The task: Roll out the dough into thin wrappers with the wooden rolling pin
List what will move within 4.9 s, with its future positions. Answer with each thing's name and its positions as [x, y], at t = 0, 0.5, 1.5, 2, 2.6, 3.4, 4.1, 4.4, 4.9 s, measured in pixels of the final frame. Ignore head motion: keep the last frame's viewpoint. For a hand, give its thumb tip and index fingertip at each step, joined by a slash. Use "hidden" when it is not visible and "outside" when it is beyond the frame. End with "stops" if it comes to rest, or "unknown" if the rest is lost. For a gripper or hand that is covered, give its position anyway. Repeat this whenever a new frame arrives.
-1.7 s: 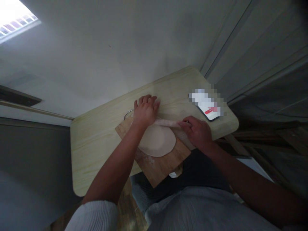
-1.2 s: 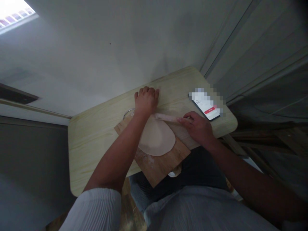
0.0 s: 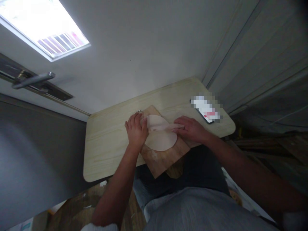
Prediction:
wooden rolling pin: [164, 127] [161, 122] [158, 117] [161, 122] [165, 129] [170, 149] [179, 143] [180, 145] [167, 152]
left hand: [145, 120]/[143, 115] [148, 114]/[146, 110] [146, 104]/[145, 104] [149, 114]/[148, 108] [153, 127]/[150, 118] [156, 142]/[156, 135] [173, 118]/[173, 108] [173, 119]/[172, 110] [154, 135]/[152, 122]
right hand: [173, 130]/[175, 127] [171, 123]/[173, 117] [167, 112]/[171, 110] [172, 123]/[174, 113] [177, 141]/[178, 126] [182, 159]/[187, 160] [185, 156]/[192, 162] [186, 157]/[193, 164] [176, 168]/[183, 173]

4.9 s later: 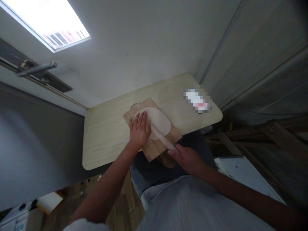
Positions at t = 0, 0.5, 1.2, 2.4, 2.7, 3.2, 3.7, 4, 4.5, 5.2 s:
wooden rolling pin: [162, 138] [178, 129] [177, 130] [178, 122] [176, 121] [174, 117] [173, 123] [175, 126] [175, 131] [176, 140]
left hand: [150, 124]/[148, 112] [170, 105]/[169, 100] [170, 113]/[167, 106] [166, 102]/[164, 99] [167, 103]/[164, 101] [163, 103]/[161, 101] [164, 109]/[163, 105] [164, 114]/[163, 108] [164, 123]/[163, 114] [164, 137]/[161, 125]
right hand: [170, 151]/[176, 157] [185, 137]/[189, 141] [186, 136]/[193, 140] [189, 127]/[190, 126] [180, 123]/[183, 121] [170, 112]/[172, 110] [170, 118]/[172, 112] [170, 123]/[171, 115] [170, 135]/[171, 122] [172, 153]/[170, 139]

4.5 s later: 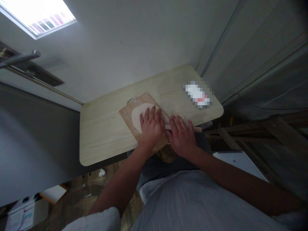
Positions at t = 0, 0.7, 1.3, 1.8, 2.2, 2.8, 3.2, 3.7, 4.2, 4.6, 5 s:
wooden rolling pin: [173, 128] [173, 136] [171, 125] [164, 115] [162, 115] [161, 118] [163, 123] [166, 131] [166, 134] [175, 130] [178, 124]
left hand: [162, 119]/[161, 109] [161, 134]/[158, 121] [160, 101]/[158, 96] [153, 98]/[151, 95] [150, 99]/[148, 97] [152, 106]/[150, 99] [154, 115]/[152, 106] [156, 132]/[154, 120] [151, 136]/[152, 126] [144, 136]/[145, 129] [144, 135]/[142, 126]
right hand: [168, 131]/[169, 118] [169, 150]/[167, 135] [179, 132]/[180, 129] [171, 118]/[170, 112] [164, 105]/[165, 103] [165, 111]/[165, 102] [166, 121]/[166, 111] [170, 142]/[168, 127] [176, 136]/[174, 132] [184, 132]/[183, 127] [186, 130]/[187, 124]

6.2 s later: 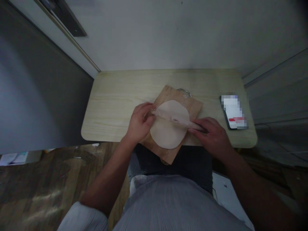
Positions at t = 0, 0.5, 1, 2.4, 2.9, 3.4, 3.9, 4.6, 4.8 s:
wooden rolling pin: [177, 120] [182, 115] [183, 112] [185, 112] [185, 111] [184, 109] [186, 116] [184, 112] [183, 111]
left hand: [153, 115]/[156, 108] [165, 111]/[165, 110] [172, 93]/[171, 88] [173, 95]/[170, 94] [173, 93]/[170, 91] [173, 90]/[168, 91] [174, 105]/[172, 96] [174, 101]/[175, 91] [175, 96]/[174, 89]
right hand: [191, 130]/[191, 123] [195, 119]/[198, 112] [200, 108]/[200, 100] [201, 109]/[203, 100] [200, 107]/[203, 98] [201, 104]/[201, 96] [199, 108]/[197, 98] [194, 99]/[194, 90] [194, 96]/[193, 88]

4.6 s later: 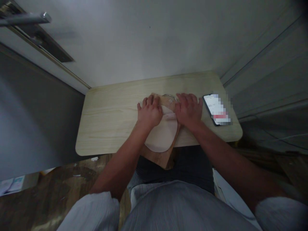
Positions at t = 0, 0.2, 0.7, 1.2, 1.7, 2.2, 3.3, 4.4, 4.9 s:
wooden rolling pin: [171, 116] [170, 115] [170, 116] [171, 120] [171, 116] [170, 112] [168, 106] stops
left hand: [160, 107]/[160, 98] [160, 103]/[159, 96] [161, 106]/[160, 98] [162, 114]/[160, 105] [161, 108]/[160, 99] [161, 98]/[160, 95] [159, 86]/[158, 86] stops
right hand: [177, 103]/[177, 95] [177, 100]/[176, 93] [176, 103]/[177, 95] [179, 113]/[178, 103] [178, 107]/[177, 97] [177, 99]/[176, 91] [177, 88]/[179, 84] [177, 85]/[179, 81] [177, 88]/[179, 83]

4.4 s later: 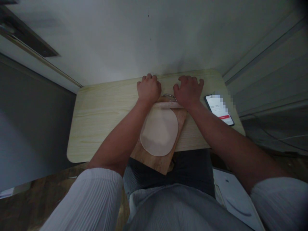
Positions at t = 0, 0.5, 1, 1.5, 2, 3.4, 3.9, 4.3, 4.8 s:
wooden rolling pin: [168, 105] [169, 106] [169, 108] [169, 109] [169, 110] [169, 115] [170, 121] [172, 129] [169, 118]
left hand: [157, 82]/[157, 80] [158, 84]/[158, 83] [157, 87]/[157, 87] [158, 90]/[156, 90] [159, 92]/[156, 91] [160, 101]/[159, 94] [161, 113]/[158, 103] [163, 128]/[157, 114] [162, 112]/[158, 101]
right hand: [178, 84]/[180, 80] [178, 87]/[180, 82] [176, 91]/[179, 85] [176, 93]/[179, 87] [176, 95]/[179, 88] [177, 104]/[179, 96] [178, 115]/[179, 107] [178, 128]/[182, 115] [176, 113]/[178, 101]

